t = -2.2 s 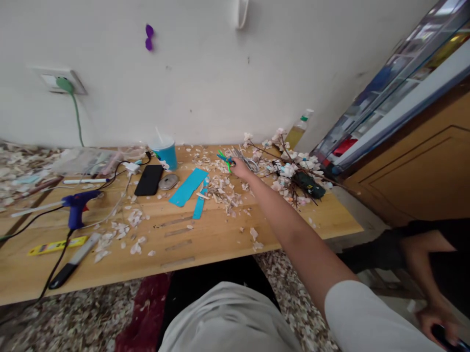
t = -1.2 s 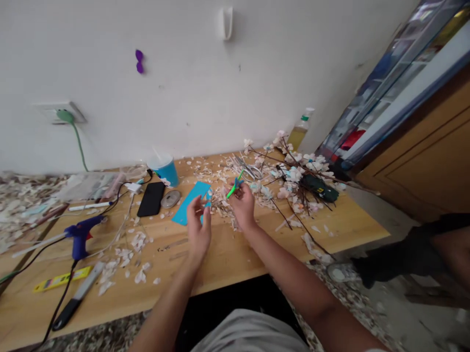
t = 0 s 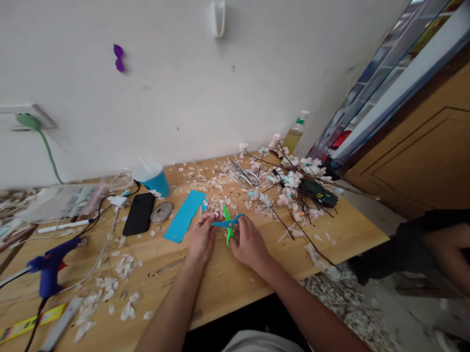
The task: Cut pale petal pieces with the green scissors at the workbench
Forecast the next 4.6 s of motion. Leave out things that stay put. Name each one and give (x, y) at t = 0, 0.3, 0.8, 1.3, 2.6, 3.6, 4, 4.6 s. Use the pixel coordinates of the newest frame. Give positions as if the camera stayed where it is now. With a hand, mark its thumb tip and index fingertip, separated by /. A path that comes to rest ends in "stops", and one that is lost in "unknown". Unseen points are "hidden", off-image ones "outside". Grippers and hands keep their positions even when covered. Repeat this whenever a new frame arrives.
green and blue scissors: (228, 224) (229, 223) (229, 224) (284, 260) (153, 275) (185, 272) (183, 253) (209, 205)
left hand: (216, 215)/(214, 213) (218, 217)/(215, 215) (224, 221)/(222, 219) unknown
right hand: (232, 236)/(234, 222) (233, 236)/(236, 227) (235, 236)/(237, 234) (294, 269)/(286, 261) (223, 242)/(214, 234) (232, 241)/(226, 238) (240, 264)/(236, 237) (230, 244)/(229, 242)

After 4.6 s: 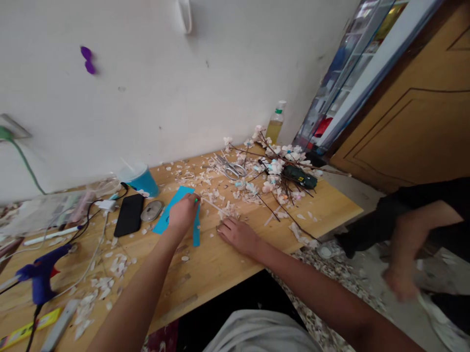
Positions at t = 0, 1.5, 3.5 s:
green and blue scissors: (197, 199) (207, 211) hidden
left hand: (200, 201)/(199, 200) (209, 209)/(210, 195) unknown
right hand: (220, 233)/(219, 231) (231, 218)/(228, 212) (235, 212)/(233, 197)

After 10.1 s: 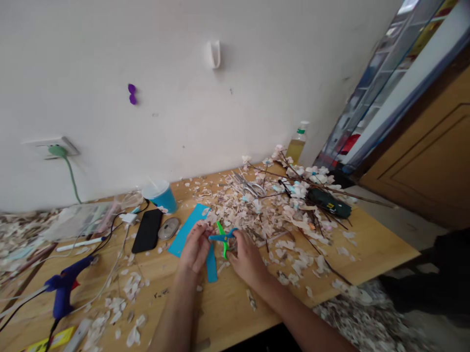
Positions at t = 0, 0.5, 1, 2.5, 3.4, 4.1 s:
green and blue scissors: (223, 238) (221, 246) (224, 241) (226, 238) (240, 233) (239, 229)
pale petal piece: (203, 225) (202, 229) (209, 230) (208, 227) (225, 237) (221, 231)
left hand: (209, 224)/(206, 225) (204, 226)/(206, 230) (220, 235)/(219, 244) (212, 227)/(213, 228) (230, 242)/(225, 237) (225, 232)/(220, 231)
right hand: (230, 253)/(230, 236) (226, 260)/(226, 243) (228, 258)/(226, 243) (233, 252)/(231, 236) (232, 240)/(240, 229) (233, 244)/(238, 232)

